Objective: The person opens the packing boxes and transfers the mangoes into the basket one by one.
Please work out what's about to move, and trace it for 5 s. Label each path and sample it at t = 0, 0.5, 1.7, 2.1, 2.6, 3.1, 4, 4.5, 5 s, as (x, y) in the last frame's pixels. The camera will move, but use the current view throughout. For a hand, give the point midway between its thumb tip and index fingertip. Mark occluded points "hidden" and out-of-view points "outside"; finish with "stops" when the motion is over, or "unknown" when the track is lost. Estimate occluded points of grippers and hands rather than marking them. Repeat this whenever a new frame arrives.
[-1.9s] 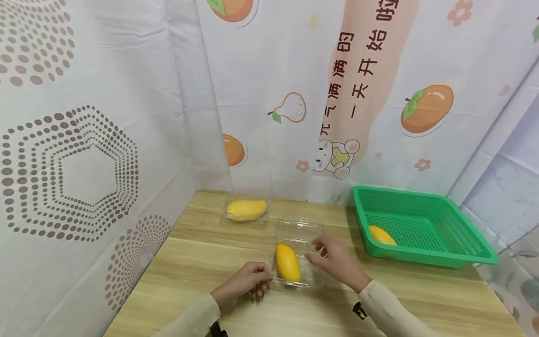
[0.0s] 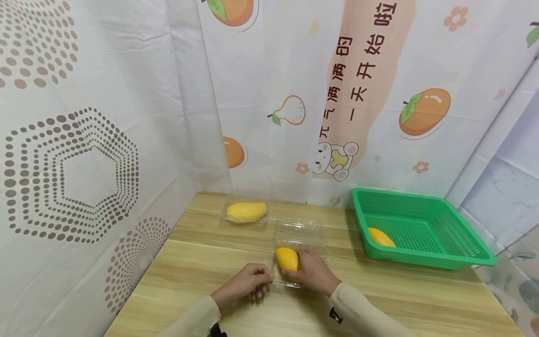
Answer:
yellow mango: (288, 260) (290, 258) (303, 247) (310, 240) (319, 236) (329, 229) (350, 219) (362, 216) (374, 216)
right hand: (285, 265) (290, 263) (304, 253) (311, 247) (320, 243) (329, 235) (350, 225) (362, 222) (372, 224)

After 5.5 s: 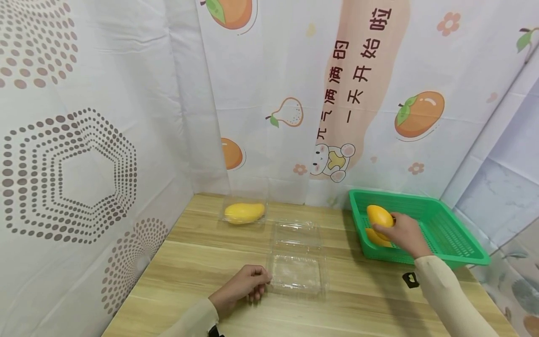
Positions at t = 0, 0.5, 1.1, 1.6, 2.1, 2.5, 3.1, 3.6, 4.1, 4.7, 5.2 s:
yellow mango: (380, 217) (389, 220) (395, 224) (400, 227) (399, 233) (398, 235) (395, 237) (402, 240) stops
right hand: (379, 228) (390, 231) (396, 237) (402, 240) (404, 247) (402, 248) (405, 249) (401, 239) (383, 234) (349, 241) (332, 265)

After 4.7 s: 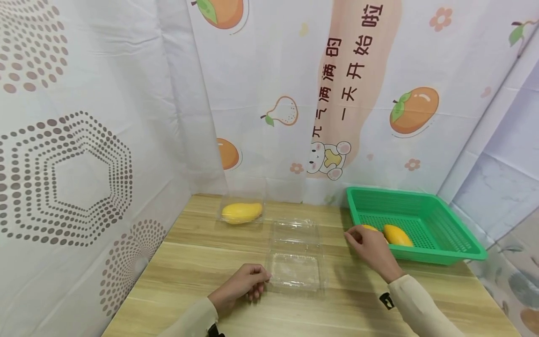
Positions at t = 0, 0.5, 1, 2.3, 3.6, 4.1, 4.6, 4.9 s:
clear plastic clamshell box: (296, 255) (296, 254) (295, 255) (318, 237) stops
left hand: (267, 283) (267, 283) (267, 283) (297, 257) (280, 275) (277, 287) (268, 275) (256, 262)
right hand: (345, 238) (329, 262) (324, 268) (345, 249) (315, 260) (308, 284) (301, 281) (292, 273)

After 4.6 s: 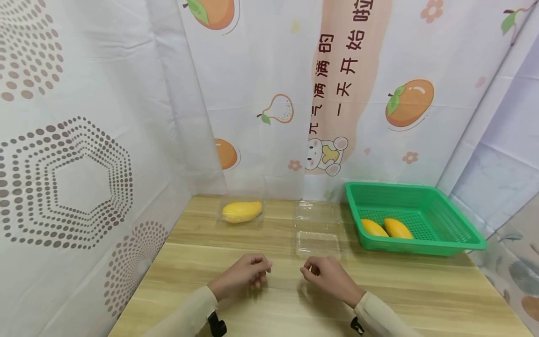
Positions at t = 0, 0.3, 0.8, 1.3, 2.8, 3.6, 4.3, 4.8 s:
clear plastic clamshell box: (242, 211) (242, 211) (242, 211) (242, 211) (241, 209) (246, 216) (251, 235) (256, 249)
yellow mango: (242, 212) (242, 212) (242, 212) (242, 212) (241, 209) (246, 218) (251, 237) (256, 251)
left hand: (269, 271) (256, 259) (238, 238) (221, 229) (216, 219) (219, 232) (220, 254) (224, 269)
right hand: (301, 276) (292, 268) (271, 253) (262, 240) (257, 219) (266, 227) (275, 255) (281, 273)

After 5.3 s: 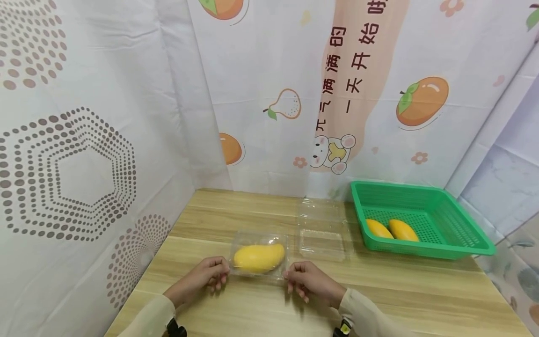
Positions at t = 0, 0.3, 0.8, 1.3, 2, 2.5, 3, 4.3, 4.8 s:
right hand: (283, 283) (285, 284) (272, 297) (230, 275) (227, 276) (226, 276) (224, 277) (238, 275) (252, 275)

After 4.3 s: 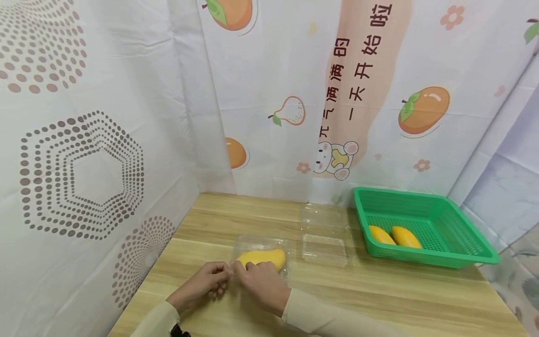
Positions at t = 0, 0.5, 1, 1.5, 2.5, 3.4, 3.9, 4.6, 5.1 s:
yellow mango: (261, 260) (261, 260) (261, 260) (261, 260) (262, 271) (259, 273) (254, 266) stops
right hand: (242, 277) (255, 277) (257, 265) (260, 236) (290, 210) (300, 217) (284, 232) (280, 246) (275, 245)

